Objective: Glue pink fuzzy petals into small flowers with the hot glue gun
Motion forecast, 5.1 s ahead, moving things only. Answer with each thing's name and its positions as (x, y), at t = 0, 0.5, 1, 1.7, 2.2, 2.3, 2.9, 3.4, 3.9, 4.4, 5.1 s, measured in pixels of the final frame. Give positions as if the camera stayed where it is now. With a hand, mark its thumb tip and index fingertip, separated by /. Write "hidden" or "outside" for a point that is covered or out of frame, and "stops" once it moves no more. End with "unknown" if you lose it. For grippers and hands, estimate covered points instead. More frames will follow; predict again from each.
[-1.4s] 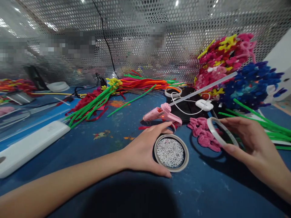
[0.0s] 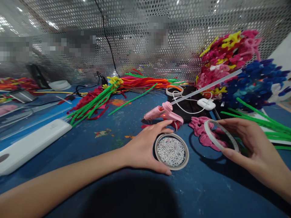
white tape ring: (221, 136) (221, 137) (221, 137) (220, 139) (219, 138) (217, 145) (212, 156) stops
left hand: (171, 174)/(173, 123) (172, 179)/(172, 123) (171, 176)/(173, 125) (165, 176)/(166, 135) (166, 137)/(166, 135) (166, 138)/(166, 136) (163, 137)/(163, 139) (163, 138)/(164, 138) (165, 142)/(165, 143) (164, 140)/(163, 142) (165, 134)/(165, 137)
right hand: (219, 148)/(224, 123) (219, 147)/(223, 123) (218, 147)/(222, 123) (217, 150)/(222, 126) (214, 150)/(221, 126) (213, 157)/(216, 131) (191, 183)/(176, 173) (191, 188)/(179, 178) (190, 189)/(180, 182) (189, 188)/(179, 179) (188, 184)/(178, 177)

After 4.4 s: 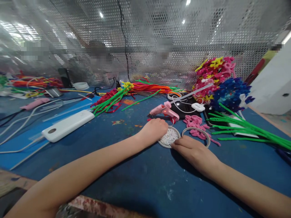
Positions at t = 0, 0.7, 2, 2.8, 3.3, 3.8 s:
left hand: (163, 128)/(163, 130) (164, 123)/(164, 127) (162, 121)/(163, 125) (158, 131)/(160, 133) (178, 175)/(178, 172) (174, 165)/(176, 162)
right hand: (177, 150)/(171, 150) (177, 149)/(171, 149) (175, 150)/(172, 151) (179, 147)/(172, 144) (178, 184)/(169, 166) (176, 167)/(171, 162)

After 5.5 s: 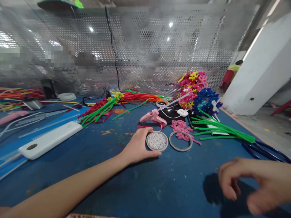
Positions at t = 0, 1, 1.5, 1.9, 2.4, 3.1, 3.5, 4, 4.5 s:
white tape ring: (157, 141) (145, 145) (145, 147) (146, 147) (146, 147) (146, 147) (145, 148) (143, 146) (143, 148)
pile of white beads: (157, 141) (147, 145) (147, 147) (147, 146) (147, 146) (147, 147) (147, 147) (144, 145) (144, 148)
red ribbon strip: (150, 126) (150, 126) (149, 126) (151, 126) (165, 124) (171, 138) (198, 118) (192, 100) (170, 122)
left hand: (160, 155)/(154, 131) (145, 159)/(144, 135) (145, 162)/(151, 135) (146, 161)/(150, 136) (146, 162)/(150, 136) (145, 161)/(150, 135) (145, 161)/(150, 136) (148, 150)/(149, 130) (161, 124)/(163, 126)
right hand: outside/(232, 208) (189, 142)/(193, 147) (156, 134)/(157, 134) (163, 127)/(163, 130) (175, 118)/(174, 119) (169, 113)/(174, 118) (193, 99)/(199, 101) (193, 96)/(196, 98) (171, 106)/(173, 109)

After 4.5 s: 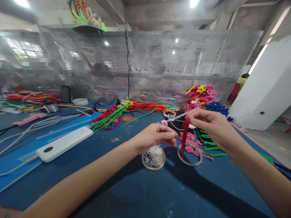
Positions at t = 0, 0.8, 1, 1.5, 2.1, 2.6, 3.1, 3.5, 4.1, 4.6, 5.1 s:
red ribbon strip: (185, 134) (173, 126) (155, 144) (155, 144) (147, 122) hidden hidden hidden hidden hidden hidden
left hand: (177, 135)/(177, 138) (138, 107)/(139, 109) unknown
right hand: (187, 119)/(188, 122) (183, 122)/(185, 117) (181, 125)/(182, 122) (179, 131)/(178, 129) (172, 144)/(169, 143) (164, 142)/(164, 144) (166, 141)/(166, 144) (174, 134)/(173, 139) unknown

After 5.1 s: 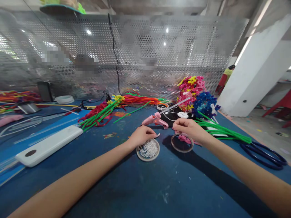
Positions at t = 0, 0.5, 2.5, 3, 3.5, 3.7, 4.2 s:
left hand: (159, 135)/(156, 139) (158, 136)/(155, 140) (154, 139)/(158, 139) (154, 140)/(158, 141) (153, 141)/(159, 144) (152, 141)/(158, 144) (152, 165)/(154, 138)
right hand: (172, 128)/(171, 131) (169, 140)/(169, 143) unknown

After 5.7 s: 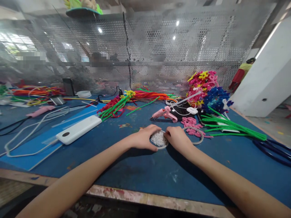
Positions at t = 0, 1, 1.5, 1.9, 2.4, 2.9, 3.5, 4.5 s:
white tape ring: (159, 139) (158, 140) (158, 139) (158, 139) (154, 139) (143, 135) (142, 135) hidden
pile of white beads: (159, 139) (158, 140) (158, 139) (158, 139) (155, 139) (144, 135) (144, 134) hidden
left hand: (158, 152)/(163, 132) (164, 154)/(163, 131) (163, 152)/(163, 132) (164, 152)/(163, 132) (158, 153)/(160, 134) (144, 149)/(150, 131) (150, 140)/(150, 126) (152, 126)/(154, 128)

